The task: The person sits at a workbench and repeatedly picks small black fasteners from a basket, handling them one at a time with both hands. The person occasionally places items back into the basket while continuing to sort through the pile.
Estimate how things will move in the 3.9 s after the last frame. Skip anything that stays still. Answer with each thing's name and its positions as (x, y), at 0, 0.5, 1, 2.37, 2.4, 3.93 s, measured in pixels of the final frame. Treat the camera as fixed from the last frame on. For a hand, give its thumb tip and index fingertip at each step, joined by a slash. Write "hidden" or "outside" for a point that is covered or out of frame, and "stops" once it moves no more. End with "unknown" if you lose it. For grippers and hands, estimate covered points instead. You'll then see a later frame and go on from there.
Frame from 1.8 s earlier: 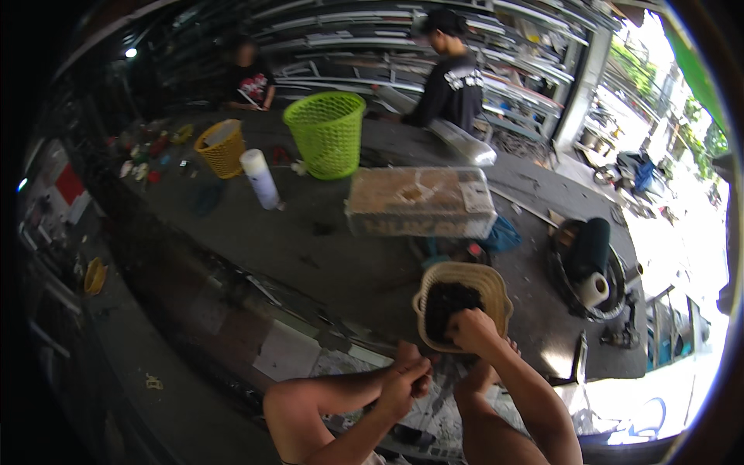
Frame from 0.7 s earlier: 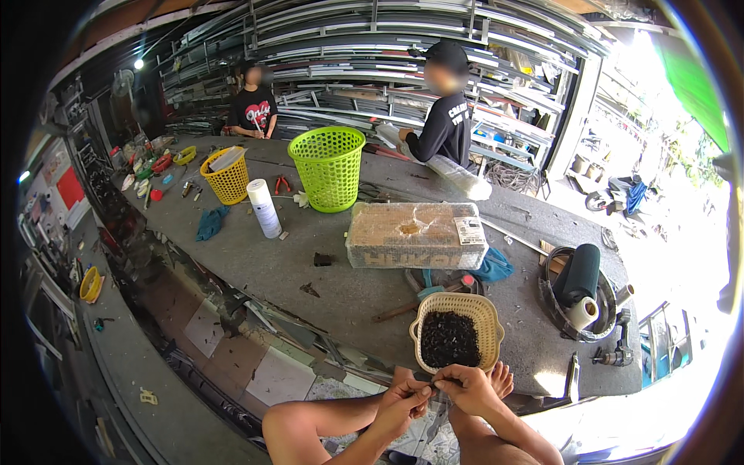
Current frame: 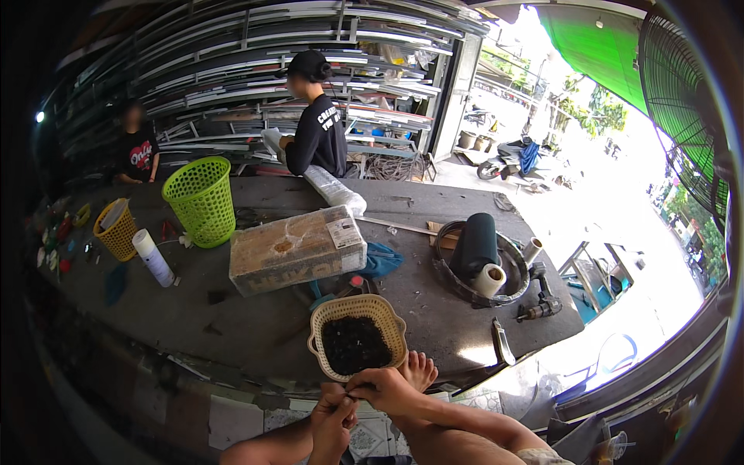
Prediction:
small black fastener: hidden hidden (361, 342) (349, 394) (349, 394) hidden
left hand: (348, 399)/(344, 398) (350, 400)/(349, 400) (328, 397)/(335, 393) (348, 401)/(345, 398) (349, 401)/(346, 399) (342, 397)/(350, 395)
right hand: (354, 393)/(350, 386) (357, 394)/(353, 387) (369, 344)/(365, 338) (351, 391)/(348, 386) (352, 391)/(349, 386) (367, 364)/(364, 358)

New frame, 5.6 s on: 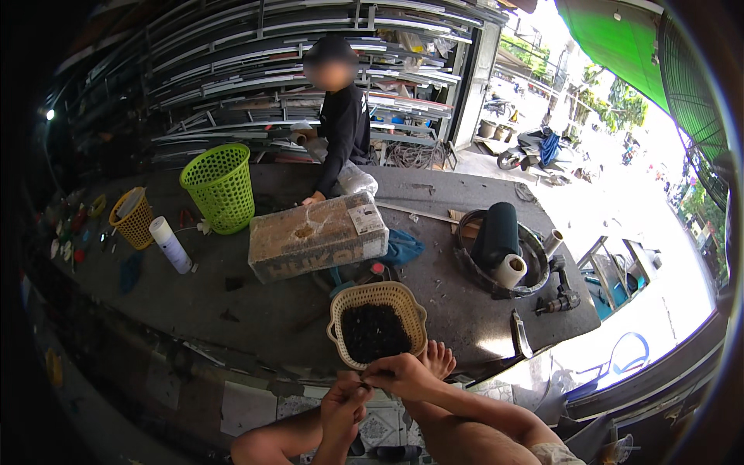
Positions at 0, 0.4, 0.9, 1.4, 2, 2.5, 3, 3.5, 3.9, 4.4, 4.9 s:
small black fastener: hidden hidden hidden hidden hidden (383, 339) (370, 358) (363, 380) stops
right hand: (370, 381)/(366, 373) (371, 385)/(366, 377) (376, 388)/(367, 382) (382, 374)/(374, 361) (382, 354)/(378, 350) (381, 341)/(379, 337) (376, 362)/(375, 355) (374, 382)/(369, 375) stops

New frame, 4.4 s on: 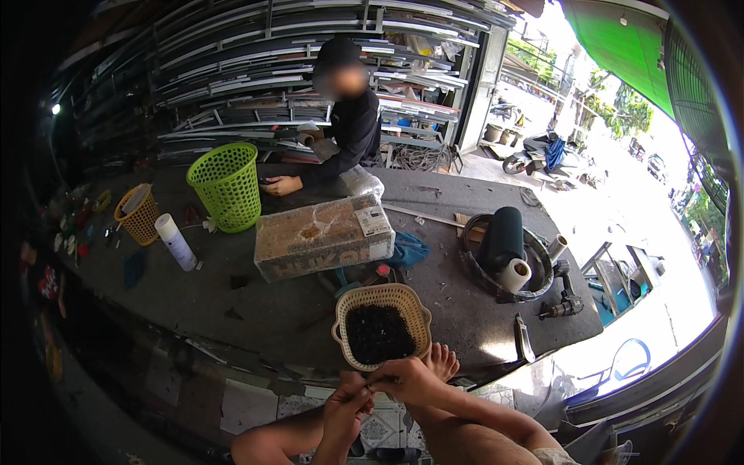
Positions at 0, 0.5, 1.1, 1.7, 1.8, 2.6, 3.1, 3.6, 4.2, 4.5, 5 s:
small black fastener: hidden hidden hidden hidden hidden hidden (379, 339) (366, 376) (368, 378) stops
right hand: (375, 389)/(370, 379) (376, 388)/(371, 379) (379, 387)/(374, 379) (379, 385)/(372, 381) (380, 368)/(374, 363) (385, 354)/(385, 348) (383, 342)/(381, 335) (375, 377)/(371, 369) (376, 379)/(371, 372) stops

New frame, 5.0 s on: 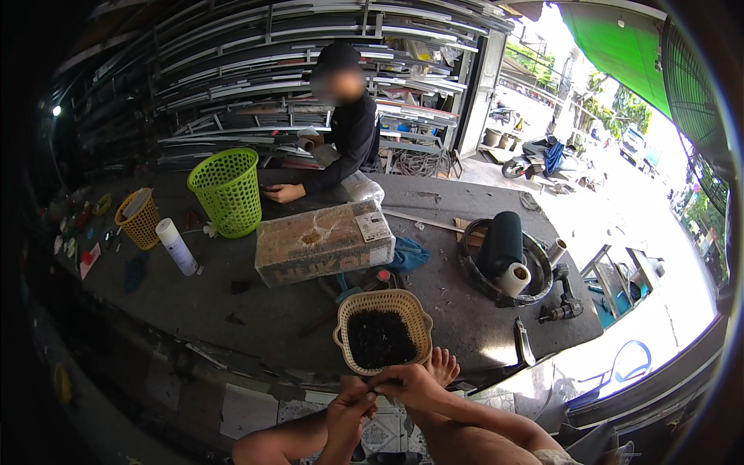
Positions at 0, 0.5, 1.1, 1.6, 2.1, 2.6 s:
left hand: (371, 396)/(367, 389) (370, 396)/(368, 389) (375, 396)/(372, 389) (375, 397)/(371, 393) (374, 354)/(366, 347) (373, 338)/(372, 326)
right hand: (378, 388)/(371, 382) (378, 389)/(373, 380) (380, 390)/(374, 382) (382, 389)/(378, 385) (416, 460)/(429, 450) (426, 464)/(436, 455)

